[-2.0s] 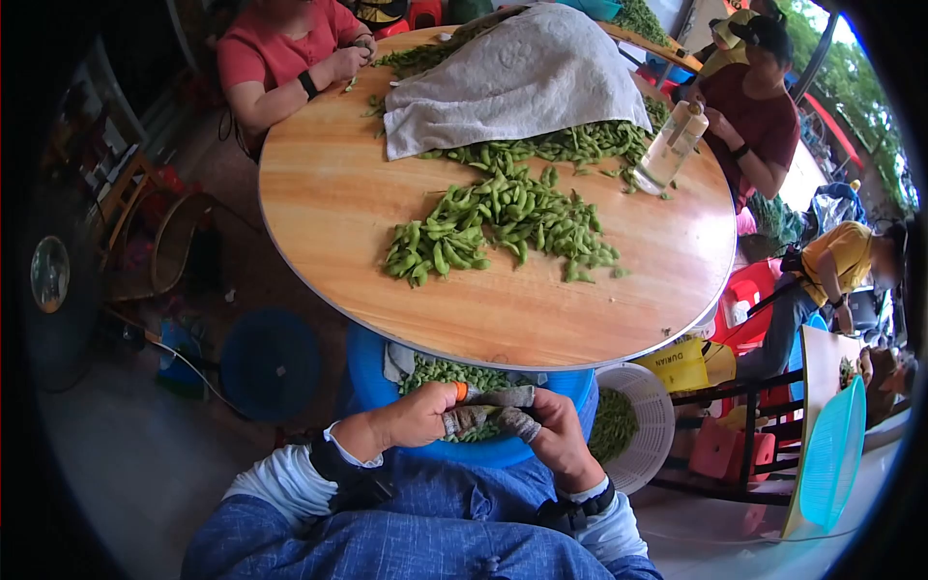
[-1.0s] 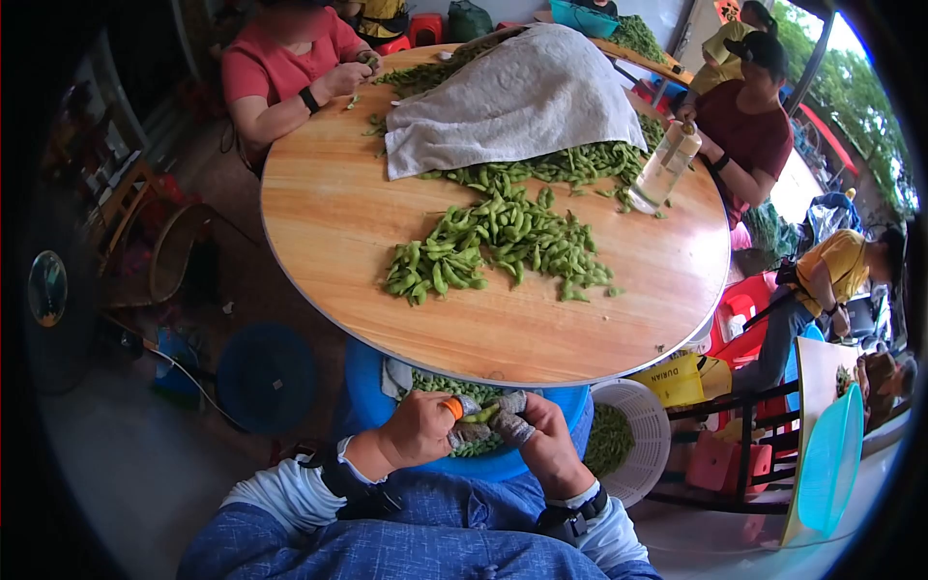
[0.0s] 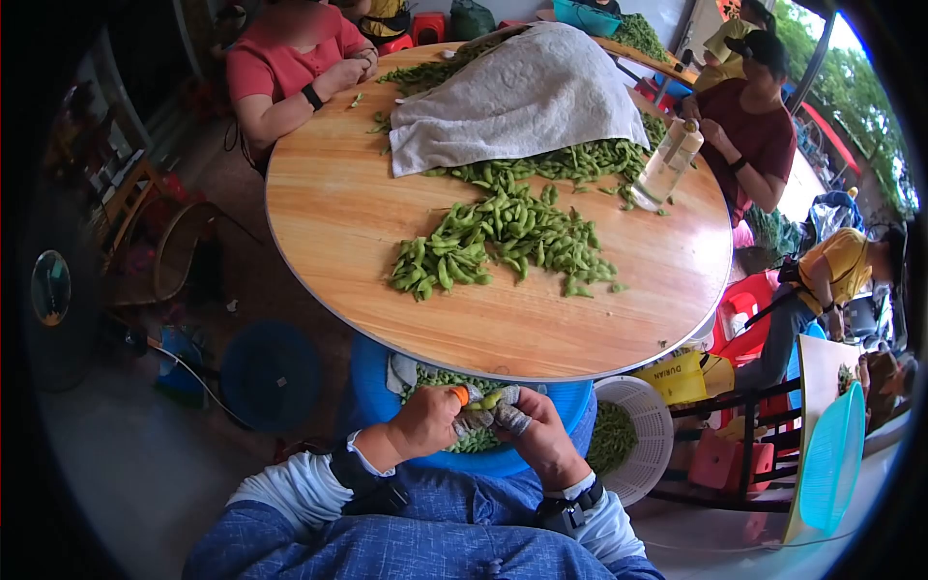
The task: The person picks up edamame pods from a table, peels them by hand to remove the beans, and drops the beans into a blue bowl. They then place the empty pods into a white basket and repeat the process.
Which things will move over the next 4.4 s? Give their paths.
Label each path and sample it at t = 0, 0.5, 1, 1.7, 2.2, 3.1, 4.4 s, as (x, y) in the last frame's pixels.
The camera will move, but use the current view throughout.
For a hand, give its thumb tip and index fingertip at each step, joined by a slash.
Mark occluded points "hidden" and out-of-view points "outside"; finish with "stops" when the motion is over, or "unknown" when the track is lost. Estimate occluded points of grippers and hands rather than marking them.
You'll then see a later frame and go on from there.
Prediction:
left hand: (482, 416)/(481, 401) (470, 400)/(479, 406) (463, 418)/(466, 401) (464, 419)/(472, 398) (460, 397)/(474, 404) (471, 396)/(475, 403) (549, 302)/(541, 281)
right hand: (499, 413)/(488, 401) (490, 415)/(488, 403) (490, 406)/(484, 400) (488, 412)/(482, 401) (481, 415)/(482, 403) (494, 417)/(485, 407) (585, 386)/(580, 362)

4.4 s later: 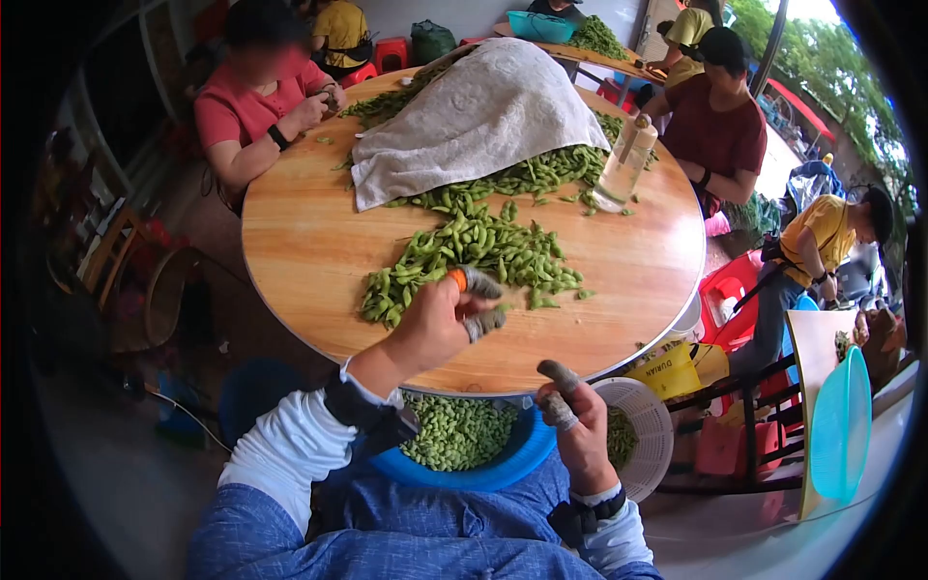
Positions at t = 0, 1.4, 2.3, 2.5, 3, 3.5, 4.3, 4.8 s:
green edamame pod: (484, 300) (482, 427) (471, 428) (466, 422) (463, 426) (458, 427) hidden hidden
green edamame pod: hidden (480, 288) (480, 288) (480, 288) (480, 288) (480, 288) (487, 311) (475, 414)
left hand: (503, 319)/(494, 299) (449, 447)/(460, 428) (450, 435)/(454, 425) (447, 411)/(461, 420) (463, 428)/(460, 435) (445, 431)/(450, 426) (494, 318)/(493, 311) (468, 425)/(470, 415)
right hand: (549, 396)/(543, 373) (497, 429)/(490, 430) (482, 435)/(474, 425) (478, 432)/(468, 419) (471, 436)/(466, 431) (464, 431)/(466, 433) (567, 436)/(561, 423) (493, 425)/(483, 418)

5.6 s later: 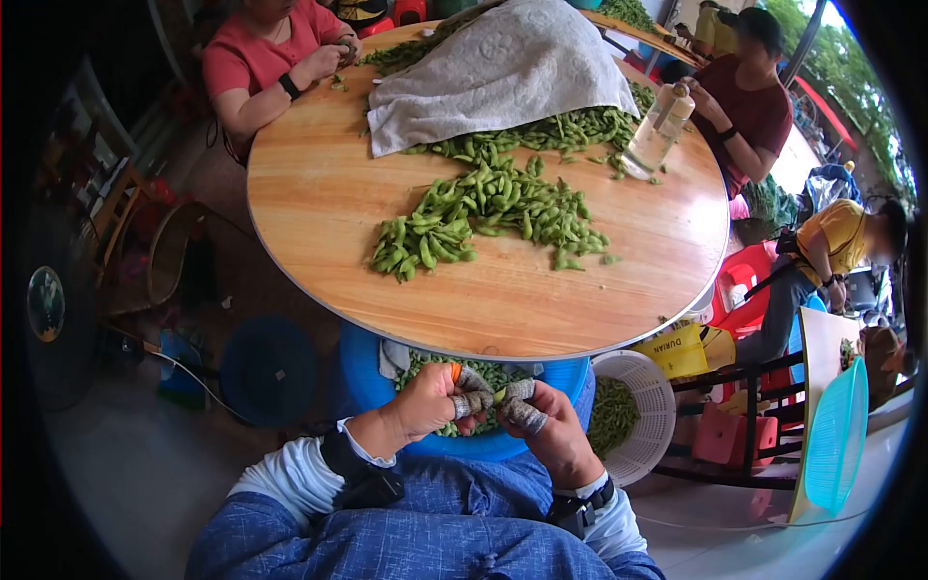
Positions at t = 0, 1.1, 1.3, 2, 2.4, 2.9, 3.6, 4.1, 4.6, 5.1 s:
green edamame pod: (499, 396) (494, 390) (492, 386) (474, 396) (490, 392) hidden hidden hidden hidden hidden
small bunch of green edamame pods: hidden hidden hidden hidden hidden hidden (393, 283) (489, 328) (484, 315) (485, 363)
left hand: (489, 401)/(487, 403) (469, 408)/(480, 390) (477, 396)/(482, 396) (466, 390)/(472, 404) (450, 405)/(459, 386) (476, 259)/(472, 252) (391, 281)/(403, 281) (462, 322)/(472, 321) (457, 318)/(463, 313) (478, 367)/(477, 371)
right hand: (513, 406)/(506, 398) (510, 393)/(500, 386) (507, 395)/(497, 382) (493, 403)/(484, 393) (500, 395)/(499, 390) (613, 421)/(609, 415) (566, 409)/(559, 396) (506, 338)/(496, 313) (502, 321)/(488, 311) (503, 370)/(490, 365)

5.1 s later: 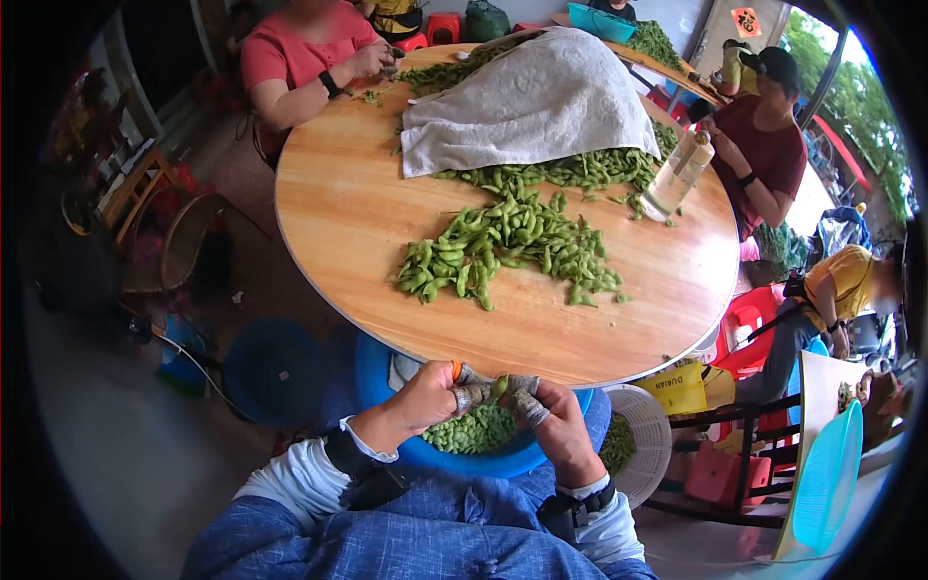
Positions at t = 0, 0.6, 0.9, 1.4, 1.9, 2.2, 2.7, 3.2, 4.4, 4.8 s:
small bunch of green edamame pods: (499, 387) (493, 408) (488, 412) (491, 410) (487, 419) (488, 419) (494, 413) (505, 407) (498, 404) (505, 394)
left hand: (492, 390)/(490, 394) (489, 410)/(496, 406) (479, 421)/(484, 415) (481, 421)/(489, 408) (480, 422)/(468, 409) (475, 425)/(467, 415) (470, 410)/(477, 400) (475, 429)/(482, 414) (470, 429)/(469, 421) (483, 414)/(483, 402)
right hand: (515, 395)/(503, 389) (504, 417)/(497, 409) (496, 420)/(488, 409) (499, 421)/(489, 407) (497, 423)/(495, 419) (494, 425)/(493, 425) (510, 419)/(506, 413) (511, 414)/(502, 412) (496, 424)/(492, 418) (501, 414)/(496, 402)

